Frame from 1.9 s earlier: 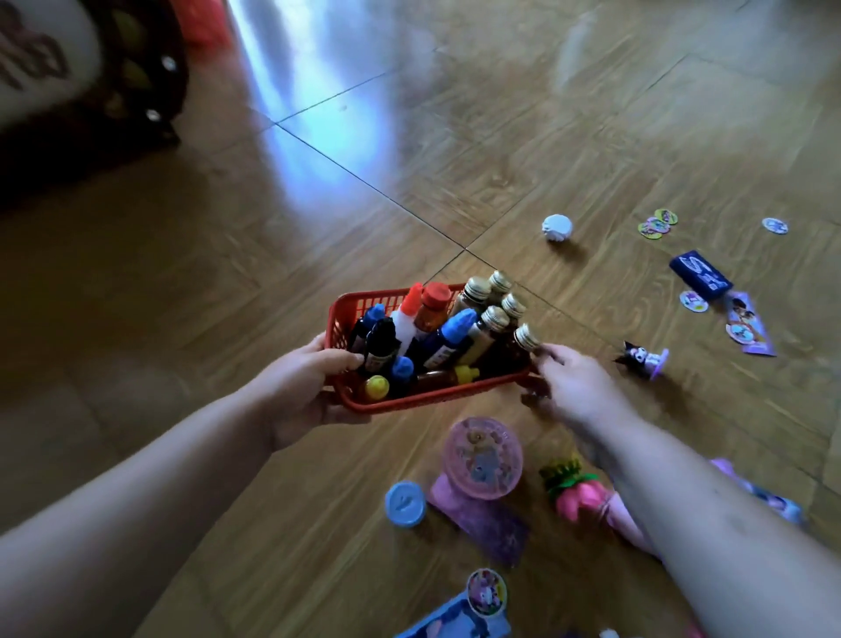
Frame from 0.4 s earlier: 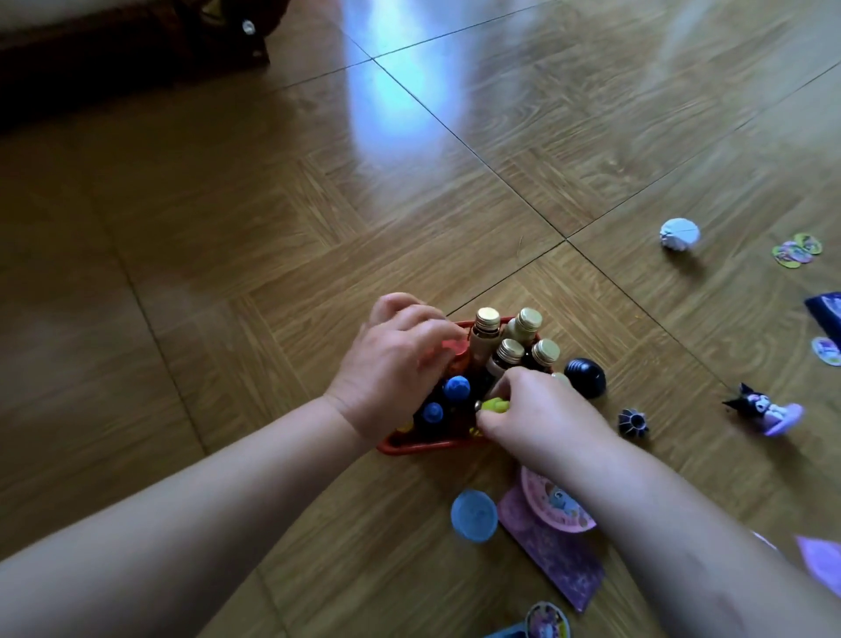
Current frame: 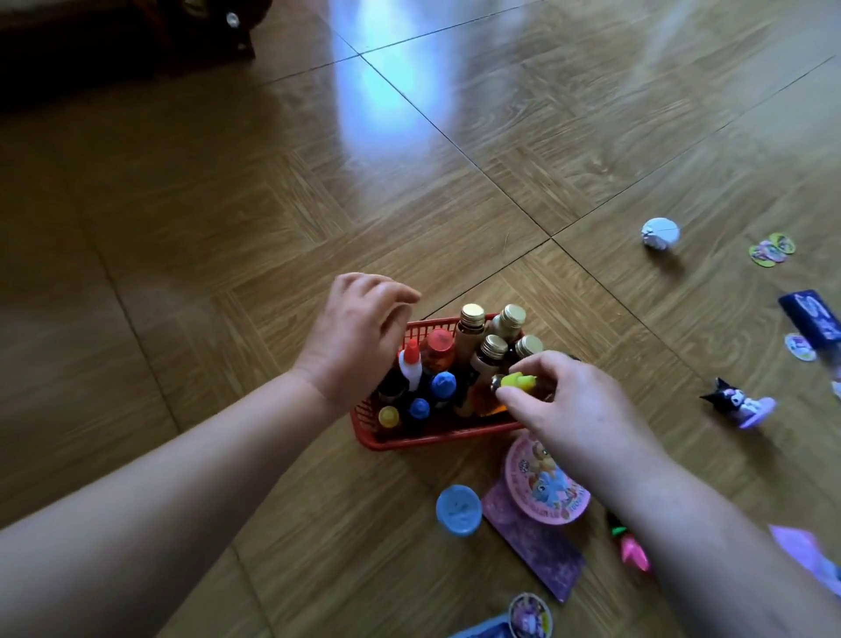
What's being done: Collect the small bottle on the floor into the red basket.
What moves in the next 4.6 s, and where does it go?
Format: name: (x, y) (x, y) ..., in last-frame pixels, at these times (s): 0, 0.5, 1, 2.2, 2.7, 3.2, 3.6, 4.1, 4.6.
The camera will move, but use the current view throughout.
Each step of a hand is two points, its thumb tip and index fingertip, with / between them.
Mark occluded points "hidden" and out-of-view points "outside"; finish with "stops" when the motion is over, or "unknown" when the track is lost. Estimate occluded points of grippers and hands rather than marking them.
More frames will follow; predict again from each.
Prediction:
small amber bottle with yellow cap: (499, 392) (449, 391) (393, 361) hidden hidden hidden hidden hidden hidden
brown bottle with gold cap: (485, 360) (485, 360) (485, 360) (473, 381) (480, 381) (471, 394) (452, 415) (473, 396) (475, 401)
left hand: (408, 305)/(415, 295) (344, 320)/(355, 308) (398, 386)/(410, 337) (371, 384)/(395, 352) (447, 383)/(422, 358) (422, 366)/(402, 351) (418, 369)/(402, 352) (418, 364)/(401, 355) (397, 328)/(390, 331)
right hand: (496, 383)/(509, 372) (453, 396)/(468, 373) (460, 363)/(461, 348) (495, 373)/(494, 364) (490, 398)/(488, 387) (485, 395)/(483, 333) (451, 421)/(454, 362) (459, 402)/(467, 351) (495, 331)/(457, 282)

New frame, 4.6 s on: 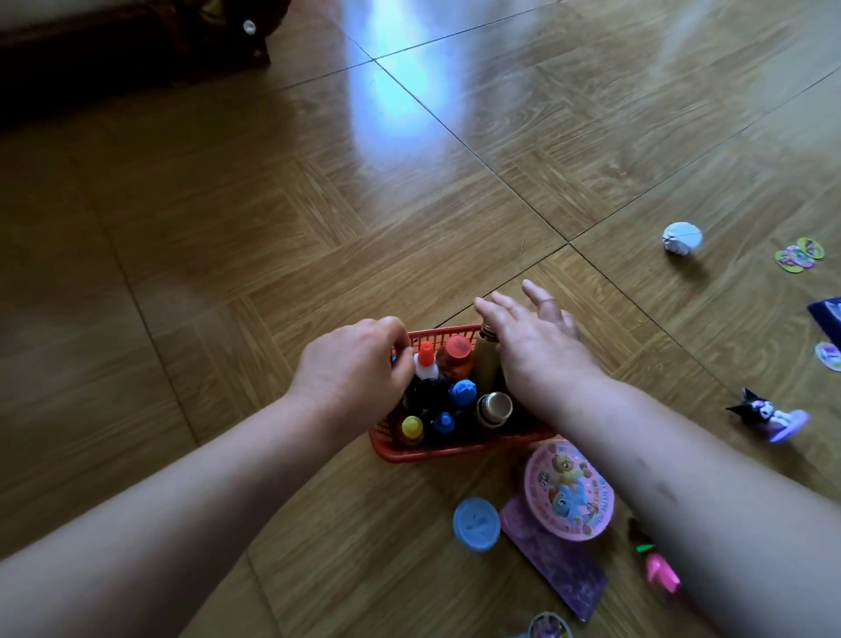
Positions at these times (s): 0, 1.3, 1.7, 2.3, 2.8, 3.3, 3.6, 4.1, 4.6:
red basket without handle: (459, 397) (460, 393) (459, 393) (460, 392) (480, 383) (668, 386) outside outside hidden
brown bottle with gold cap: (488, 345) (503, 371) stops
left hand: (416, 337)/(407, 339) (370, 388)/(371, 395) (372, 392)/(375, 385) (375, 406)/(391, 402) (390, 388)/(408, 385) (565, 371)/(593, 378) outside outside unknown
right hand: (514, 340)/(476, 289) (550, 383)/(543, 383) (517, 408)/(519, 358) (551, 424)/(571, 396) (575, 419)/(560, 417) (839, 474)/(820, 441) outside unknown

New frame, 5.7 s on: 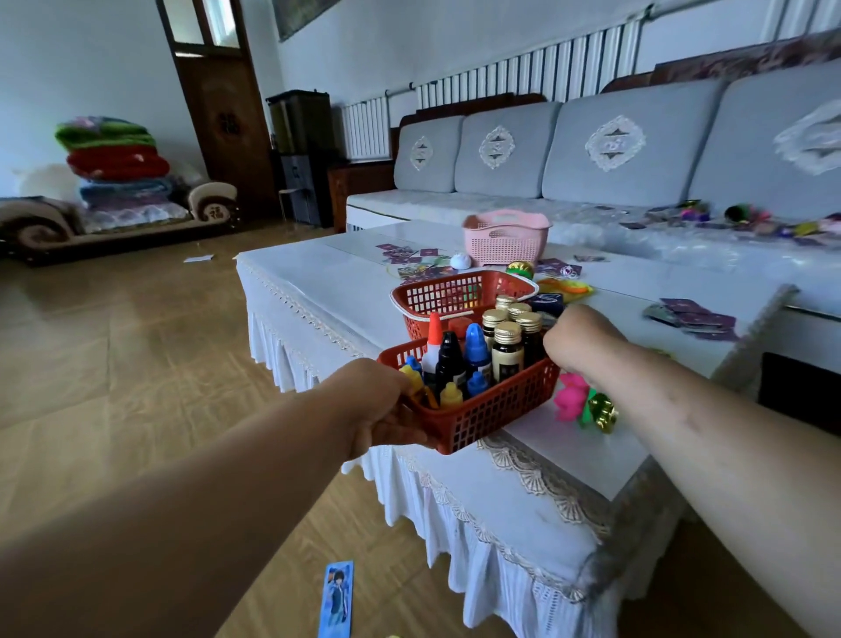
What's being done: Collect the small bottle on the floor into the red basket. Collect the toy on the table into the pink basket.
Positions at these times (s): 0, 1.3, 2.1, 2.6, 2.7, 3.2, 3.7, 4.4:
red basket without handle: (468, 387) (515, 354) stops
pink lotus toy with gold base: (583, 401) (583, 401) (583, 401) (583, 401) (583, 401) (583, 401) (583, 401) (611, 378)
left hand: (416, 391)/(423, 404) (295, 405)/(300, 416) outside outside outside unknown
right hand: (562, 344)/(558, 348) (306, 327)/(278, 327) outside outside outside unknown

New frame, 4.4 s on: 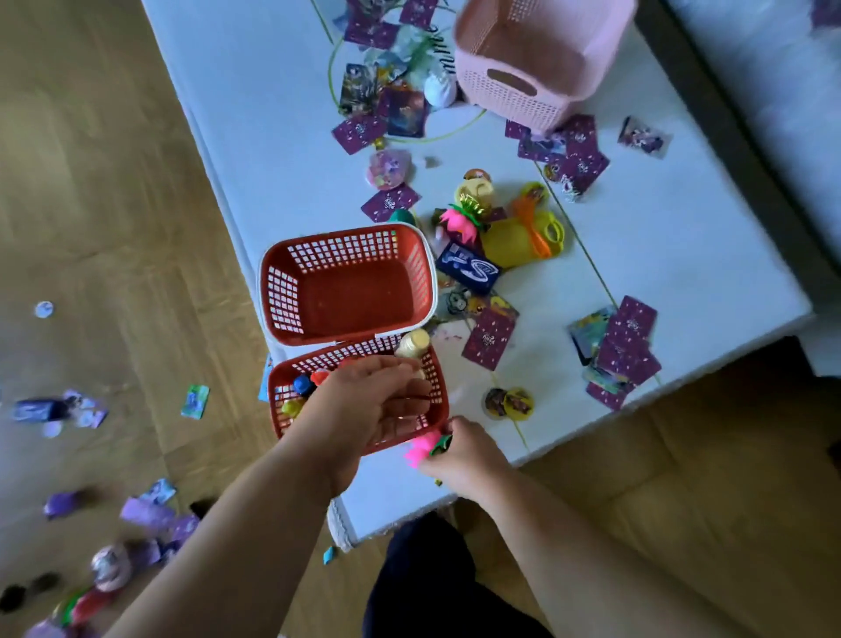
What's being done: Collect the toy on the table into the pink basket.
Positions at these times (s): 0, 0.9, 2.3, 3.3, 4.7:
pink lotus toy with gold base: (430, 449) (650, 219) (512, 44) stops
pink lotus toy with gold base: (464, 217) (464, 217) (464, 217) (464, 217) (440, 263)
pink basket: (541, 50) (541, 50) (525, 56) (529, 67) (529, 67)
dark blue tin: (468, 268) (468, 268) (468, 268) (460, 263) (560, 36)
yellow toy cutting board with orange fork: (523, 237) (523, 237) (523, 237) (510, 249) (573, 74)
left hand: (407, 371)/(422, 369) (502, 304)/(497, 308) (591, 78)/(592, 58) (489, 252)/(444, 262) (481, 250)/(437, 234)
right hand: (414, 448)/(438, 441) (660, 206)/(655, 201) (634, 64)/(623, 85) (526, 239)/(530, 204) (484, 217)/(453, 185)

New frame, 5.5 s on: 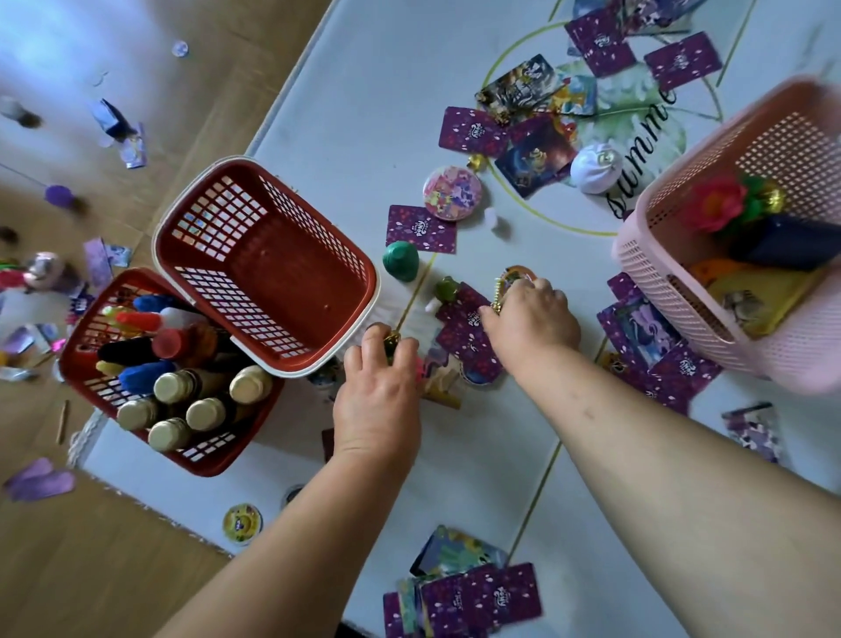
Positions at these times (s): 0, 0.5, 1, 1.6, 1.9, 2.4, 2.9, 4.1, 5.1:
pink lotus toy with gold base: (390, 347) (664, 253) (707, 279) stops
pink basket: (749, 237) (749, 237) (749, 237) (749, 237) (749, 237) (749, 237) (749, 237) (749, 237) (674, 268)
round cream toy food: (515, 283) (797, 278) (561, 322) stops
green and yellow toy corn: (401, 260) (401, 260) (401, 260) (401, 260) (405, 269) (563, 416) (766, 453) outside (565, 364)
tiny green bottle with white cap: (443, 293) (443, 293) (443, 293) (488, 355) (515, 392) (571, 468) (767, 517) outside (607, 335)
left hand: (394, 390)/(408, 331) (713, 254)/(679, 200) (436, 378)/(432, 350) (365, 431)/(358, 374) (366, 431)/(367, 393) (436, 498)/(436, 445) (485, 517)/(482, 476) outside/(819, 414) (791, 301)/(743, 324)
right hand: (484, 300)/(521, 288) outside (562, 362)/(559, 337) (456, 297)/(460, 280) (408, 285)/(394, 247) (550, 425)/(566, 397) (752, 465)/(776, 424) outside outside

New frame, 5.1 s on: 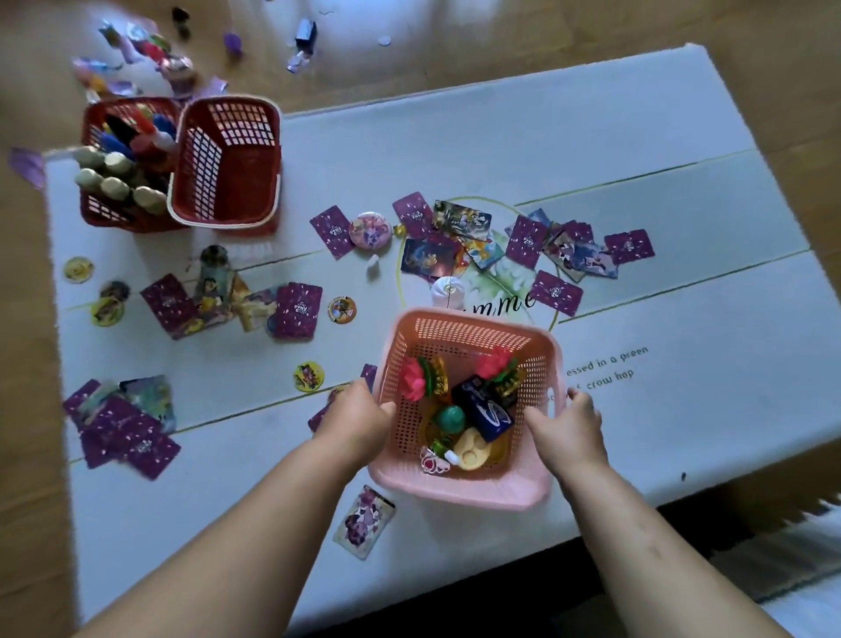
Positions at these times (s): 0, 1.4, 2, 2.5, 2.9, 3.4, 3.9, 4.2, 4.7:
pink basket: (467, 408) (255, 356) (263, 352) (282, 341) (288, 341) (293, 349) (252, 471) (269, 586) outside
white toy bun: (448, 292) (348, 303) (258, 350) stops
round pink cartoon badge: (369, 232) (369, 232) (369, 232) (369, 232) (362, 226) (265, 299) (179, 557) stops
left hand: (396, 402)/(385, 406) (221, 419)/(237, 428) (239, 412)/(249, 414) (249, 402)/(258, 399) (248, 404)/(260, 404) (239, 417)/(260, 420) (244, 593)/(262, 588) outside outside
right hand: (530, 409)/(564, 395) (331, 295)/(339, 275) (380, 268)/(382, 262) (390, 234)/(409, 224) (353, 239)/(374, 212) (284, 300)/(284, 291) (299, 467)/(287, 466) (277, 609)/(265, 602) outside

